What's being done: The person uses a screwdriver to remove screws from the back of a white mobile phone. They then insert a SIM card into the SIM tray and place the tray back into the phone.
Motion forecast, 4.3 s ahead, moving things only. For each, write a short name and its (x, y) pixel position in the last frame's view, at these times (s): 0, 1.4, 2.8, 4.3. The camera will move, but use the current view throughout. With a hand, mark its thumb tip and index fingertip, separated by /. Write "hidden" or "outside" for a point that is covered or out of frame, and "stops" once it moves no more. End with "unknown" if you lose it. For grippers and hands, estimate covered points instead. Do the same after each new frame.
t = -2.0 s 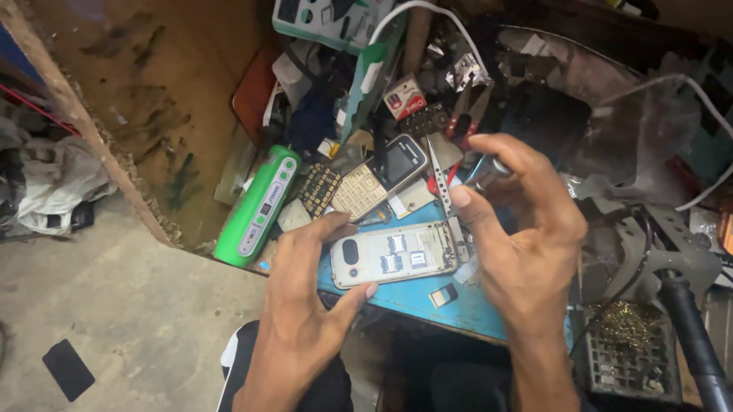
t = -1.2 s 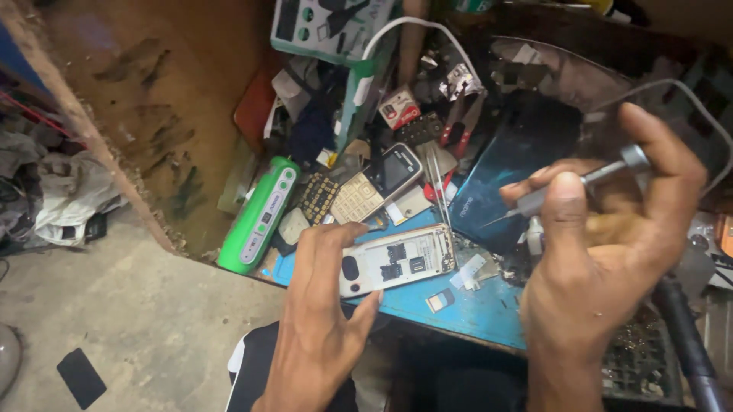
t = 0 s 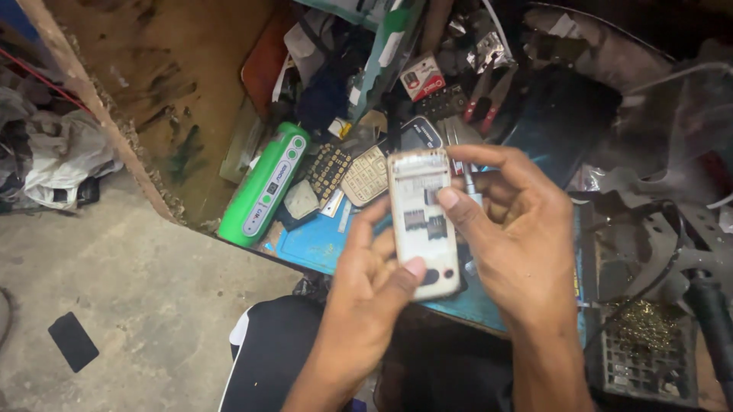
white mobile phone: (424, 224) (356, 214) (363, 211) (367, 211)
silver precision screwdriver: (471, 200) (474, 181) (461, 195) (473, 194)
left hand: (419, 259)/(402, 198) (378, 232)/(346, 197) (392, 235)/(353, 200) (393, 234)/(351, 194)
right hand: (435, 191)/(449, 148) (449, 190)/(514, 99) (445, 205)/(470, 138) (458, 207)/(489, 137)

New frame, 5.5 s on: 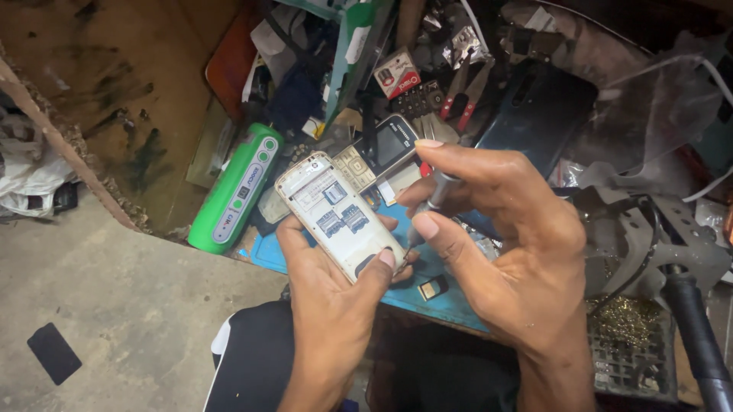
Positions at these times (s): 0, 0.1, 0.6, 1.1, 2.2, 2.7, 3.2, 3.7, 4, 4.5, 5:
left hand: (387, 249)/(329, 206) (385, 253)/(330, 204) (379, 254)/(327, 203) (378, 252)/(329, 201) (373, 254)/(324, 200) (374, 252)/(323, 194) (373, 248)/(321, 193) (372, 245)/(317, 188) stops
right hand: (418, 218)/(430, 149) (419, 217)/(432, 149) (402, 222)/(424, 158) (422, 224)/(431, 171) (429, 223)/(427, 159) (423, 215)/(436, 156) (403, 215)/(428, 171) (434, 211)/(444, 163) (419, 204)/(447, 156) (416, 210)/(429, 158) (432, 208)/(438, 161)

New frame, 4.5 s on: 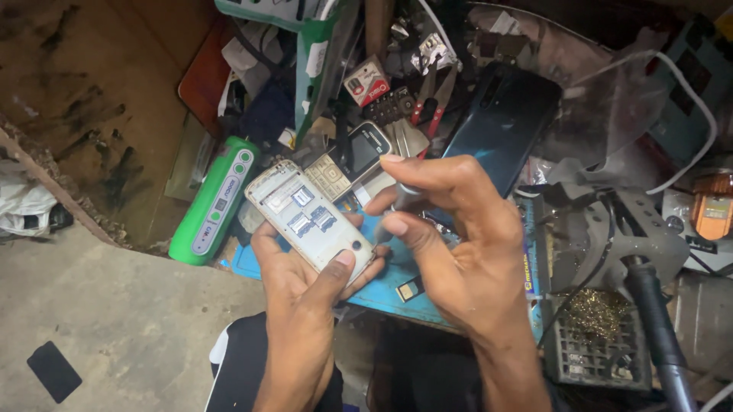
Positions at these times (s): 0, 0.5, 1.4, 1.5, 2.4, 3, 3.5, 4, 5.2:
white mobile phone: (309, 222) (308, 223) (309, 223) (309, 222) (310, 221) (308, 222) (307, 221) (305, 219) (365, 234)
silver precision screwdriver: (397, 207) (398, 213) (396, 207) (401, 202) (402, 212) (407, 212) (403, 211) (402, 206) (443, 195)
left hand: (349, 253)/(296, 204) (346, 252)/(293, 200) (347, 255)/(295, 202) (346, 254)/(294, 201) (347, 253)/(295, 200) (346, 254)/(291, 200) (345, 252)/(293, 200) (347, 247)/(295, 195) (351, 253)/(362, 205)
right hand: (384, 215)/(393, 164) (399, 213)/(402, 167) (361, 223)/(395, 156) (368, 221)/(402, 145) (383, 220)/(404, 163) (391, 222)/(406, 171) (398, 220)/(413, 172) (394, 224)/(415, 161) (401, 188)/(400, 160)

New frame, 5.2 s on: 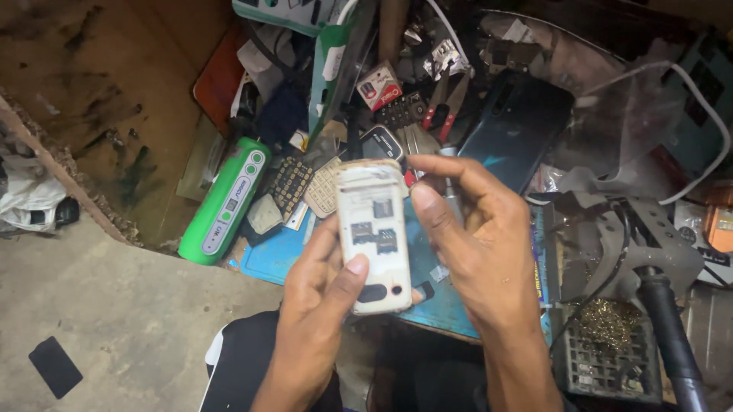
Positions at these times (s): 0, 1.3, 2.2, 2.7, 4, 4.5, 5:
white mobile phone: (374, 237) (359, 250) (356, 248) stops
silver precision screwdriver: (454, 200) (442, 234) (447, 231) (443, 230) (501, 217) (465, 227) (421, 242)
black SIM tray adapter: (425, 291) (425, 291) (425, 291) (425, 291) (423, 295) (378, 247) (359, 240)
small SIM card: (413, 296) (413, 296) (413, 296) (413, 296) hidden hidden (367, 259)
left hand: (361, 256)/(372, 208) (330, 251)/(305, 213) (358, 276)/(339, 223) (358, 279)/(342, 225) (418, 310)/(412, 295) (379, 264)/(371, 244) (357, 253)/(352, 243)
right hand: (412, 193)/(411, 165) (399, 236)/(394, 222) (413, 221)/(410, 216) (410, 221)/(410, 207) (530, 157)/(490, 154) (434, 202)/(419, 186) (373, 266)/(372, 253)

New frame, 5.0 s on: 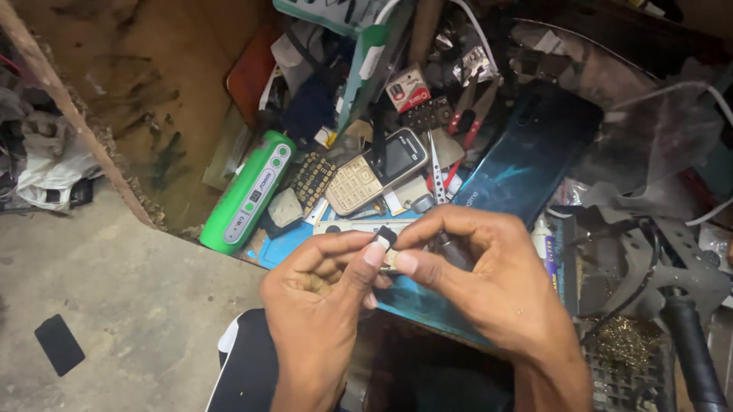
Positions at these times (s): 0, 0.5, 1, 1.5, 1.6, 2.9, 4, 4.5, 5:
silver precision screwdriver: (448, 244) (446, 248) (485, 206) (450, 242) (463, 218) (455, 224) (458, 250) stops
black SIM tray adapter: (385, 238) (387, 244) (366, 232) (377, 234) (372, 234) (390, 239) (416, 180) (420, 179) (420, 186)
small SIM card: (391, 257) (383, 253) (376, 248) (388, 249) (383, 250) (399, 255) (472, 183) (451, 186) (443, 195)
left hand: (380, 251)/(375, 241) (383, 253)/(376, 244) (365, 247)/(357, 230) (375, 254)/(364, 231) (375, 253)/(362, 231) (388, 259)/(377, 238) (404, 191)/(407, 169) (411, 196)/(405, 171) (403, 199)/(409, 188)
right hand: (399, 265)/(397, 252) (396, 260)/(400, 255) (462, 210)/(472, 160) (400, 256)/(400, 248) (452, 212)/(432, 198) (436, 232)/(470, 190) (480, 187)/(484, 173) (454, 195)/(459, 168) (457, 196)/(449, 176)

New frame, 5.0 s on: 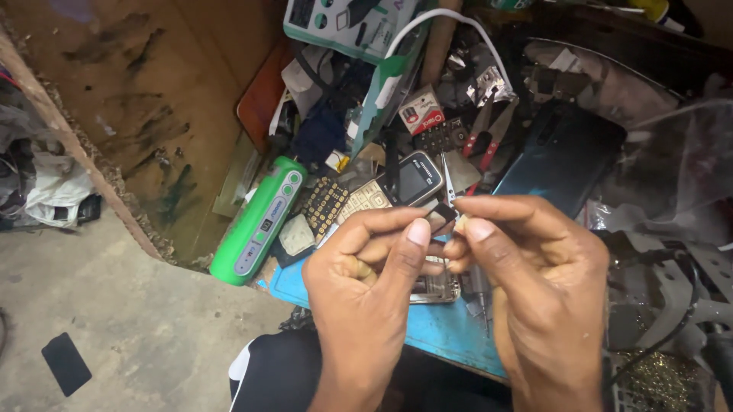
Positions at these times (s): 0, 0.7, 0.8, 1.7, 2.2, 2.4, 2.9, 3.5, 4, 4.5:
black SIM tray adapter: (439, 216) (429, 220) (428, 220) (435, 218) (433, 218) (447, 224) (452, 253) (431, 226) (440, 234) (434, 235)
small SIM card: (462, 223) (460, 220) (455, 226) (444, 228) (471, 222) (468, 222) (473, 221) (479, 221) (448, 239) (446, 234)
left hand: (421, 228)/(425, 215) (422, 232)/(420, 222) (422, 232)/(420, 222) (428, 236)/(418, 223) (428, 234)/(419, 212) (436, 235)/(434, 221) (429, 254)/(430, 243) (429, 235)/(431, 237) (391, 219)/(387, 217) (415, 229)/(407, 211)
right hand: (476, 225)/(467, 204) (473, 227)/(473, 211) (465, 232)/(469, 211) (450, 234)/(464, 205) (480, 219)/(469, 210) (468, 227)/(463, 213) (477, 248)/(484, 240) (489, 226)/(490, 204) (456, 241)/(448, 241) (444, 246)/(436, 239)

